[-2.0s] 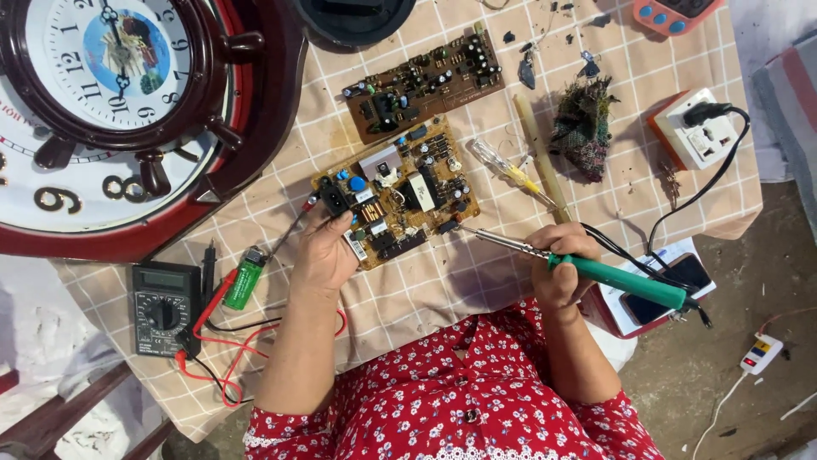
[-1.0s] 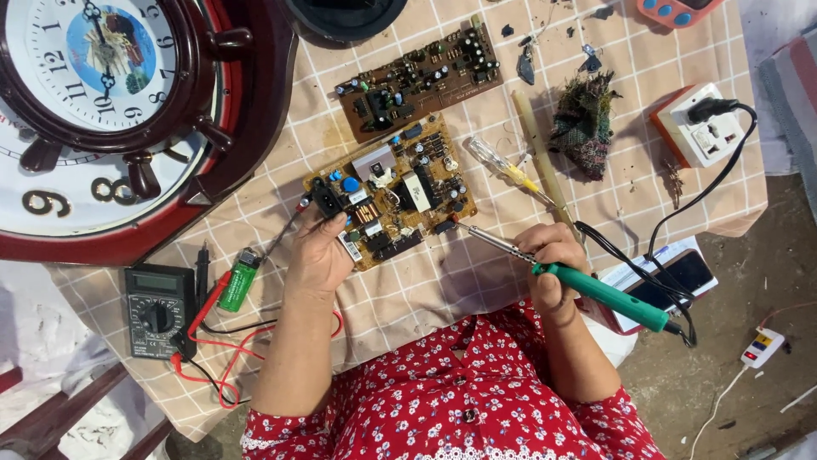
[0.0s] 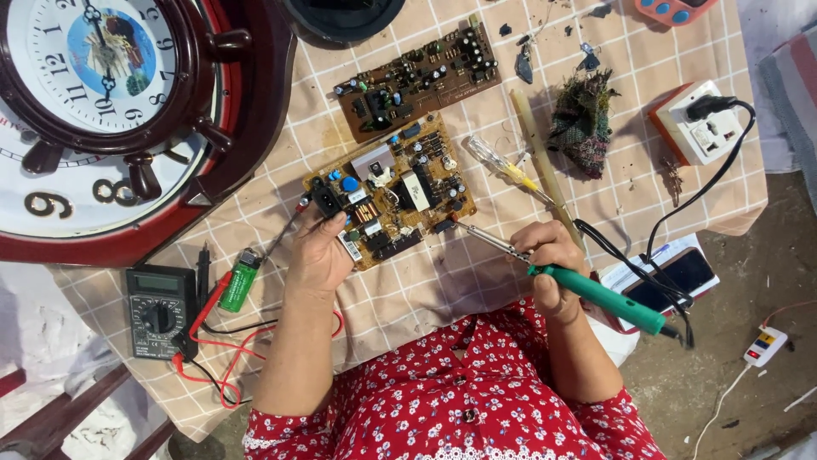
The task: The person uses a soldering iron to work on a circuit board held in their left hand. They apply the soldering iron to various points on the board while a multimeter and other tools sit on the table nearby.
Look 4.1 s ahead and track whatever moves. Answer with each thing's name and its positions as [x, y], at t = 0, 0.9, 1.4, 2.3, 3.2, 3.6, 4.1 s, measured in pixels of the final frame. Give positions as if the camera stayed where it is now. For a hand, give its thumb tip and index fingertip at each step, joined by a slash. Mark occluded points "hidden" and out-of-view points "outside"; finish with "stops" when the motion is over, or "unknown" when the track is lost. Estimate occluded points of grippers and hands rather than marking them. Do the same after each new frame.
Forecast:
green-handled soldering iron: [562, 276] [535, 276] [530, 275] [528, 270] [487, 261] stops
left hand: [341, 222]/[333, 198] [340, 218]/[334, 199] [338, 219]/[336, 196] [340, 218]/[336, 200] [344, 220]/[339, 205] [328, 213]/[332, 193] [323, 208]/[317, 225]
right hand: [543, 278]/[536, 263] [511, 279]/[503, 266] [506, 277]/[499, 266] [507, 276]/[500, 260] [474, 265]/[467, 253] [471, 266]/[465, 256] [470, 270]/[466, 260]

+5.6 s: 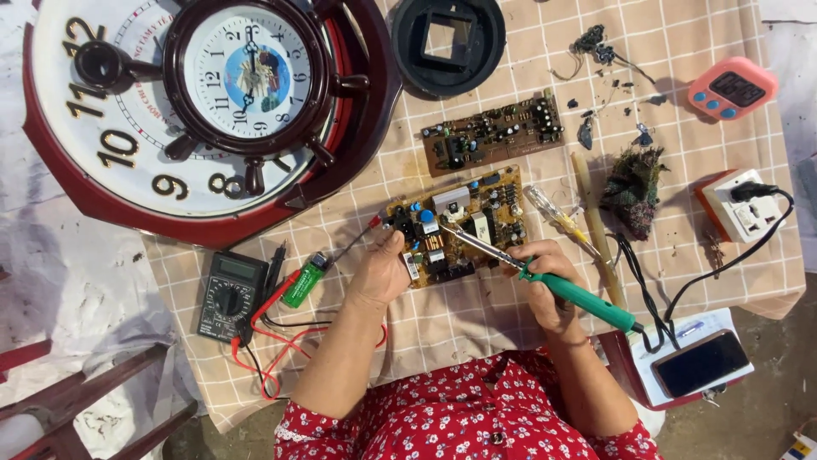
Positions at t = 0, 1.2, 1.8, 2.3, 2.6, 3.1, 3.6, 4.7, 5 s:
right hand: [536, 284]/[533, 273] [536, 282]/[534, 276] [534, 282]/[532, 274] [564, 292]/[547, 276] [540, 293]/[531, 280] [525, 288]/[520, 279] [530, 286]/[526, 278] [543, 293]/[537, 282] [526, 287]/[520, 278]

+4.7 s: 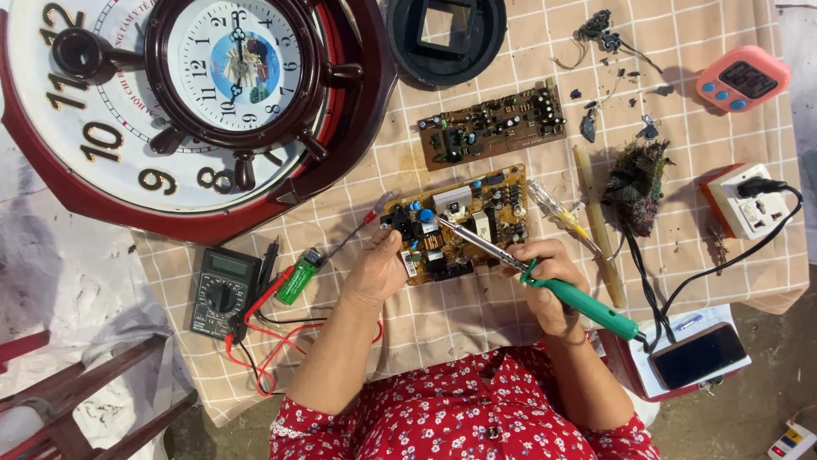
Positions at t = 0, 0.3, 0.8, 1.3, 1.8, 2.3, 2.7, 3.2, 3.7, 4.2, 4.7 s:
green-handled soldering iron: [543, 281] [528, 281] [518, 280] [519, 279] [514, 282] [520, 280] [596, 264] [581, 268] [566, 268] [549, 284] [566, 258]
right hand: [544, 293]/[538, 281] [526, 287]/[521, 277] [513, 288]/[506, 280] [513, 286]/[507, 280] [505, 288]/[504, 287] [517, 285]/[513, 281] [601, 271]/[596, 261] [585, 272]/[580, 262] [569, 277]/[565, 269] [541, 301]/[541, 292] [565, 274]/[560, 260]

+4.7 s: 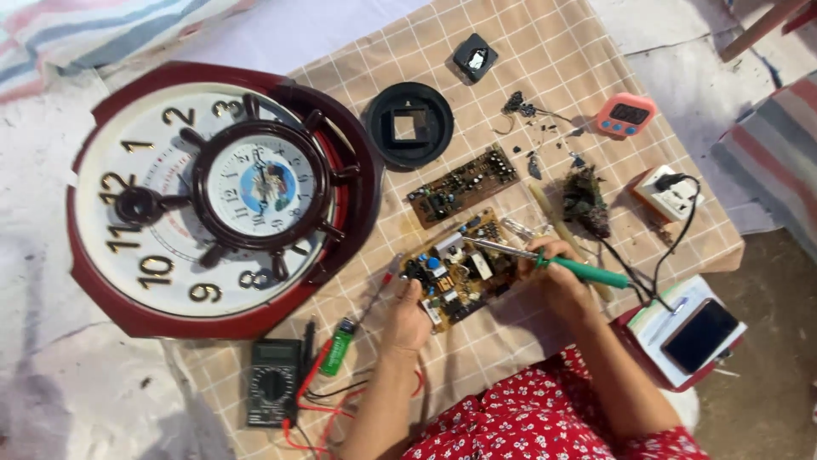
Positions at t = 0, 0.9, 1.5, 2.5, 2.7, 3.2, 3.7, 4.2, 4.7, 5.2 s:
green-handled soldering iron: [551, 261] [594, 189] [584, 181] stops
yellow circuit board: [458, 268] [455, 272] [443, 268] [407, 261] [444, 249] [458, 230] [469, 232] [480, 232] [463, 225] [468, 223]
left hand: [413, 287]/[414, 279] [407, 281]/[420, 269] [384, 273]/[401, 254] [337, 291]/[347, 276] [362, 266]/[381, 248] [419, 266]/[397, 246] [412, 251]/[393, 228] [416, 234]/[416, 224] [422, 277]/[413, 260] [441, 252]/[444, 256]
right hand: [553, 268]/[547, 259] [595, 187]/[592, 173] [623, 210]/[596, 183] [498, 207]/[483, 167] [495, 226]/[484, 185] [503, 216]/[490, 180] [502, 203]/[488, 175] [508, 206]/[495, 177] [506, 197]/[493, 170] [503, 202]/[491, 171]

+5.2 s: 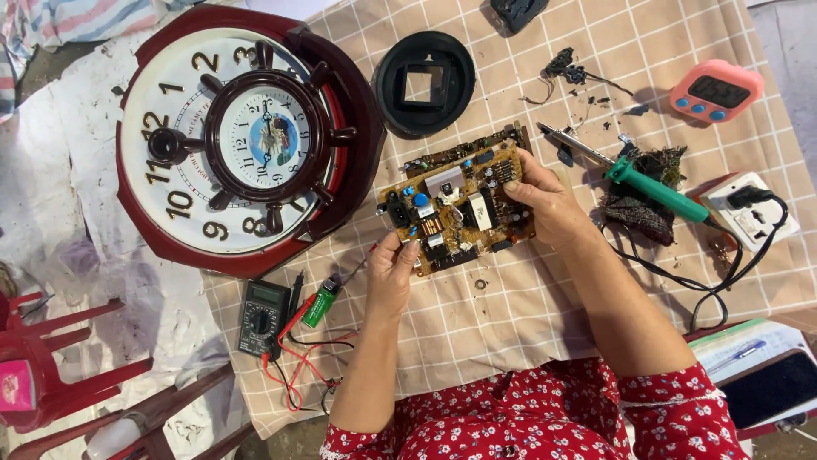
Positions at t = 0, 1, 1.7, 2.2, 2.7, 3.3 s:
yellow circuit board: [460, 210] [421, 285] [430, 262] [439, 271] stops
long brown circuit board: [467, 149] [467, 149] [449, 174] [426, 210] [425, 218] [436, 217]
left hand: [416, 238]/[421, 243] [377, 293]/[386, 284] [390, 266]/[389, 284] [373, 271]/[356, 240] [380, 259]/[378, 245] [377, 242]/[387, 234]
right hand: [505, 192]/[500, 151] [496, 200]/[473, 193] [476, 202]/[462, 148] [471, 247]/[467, 193] [486, 228]/[485, 172] [481, 203]/[471, 177]

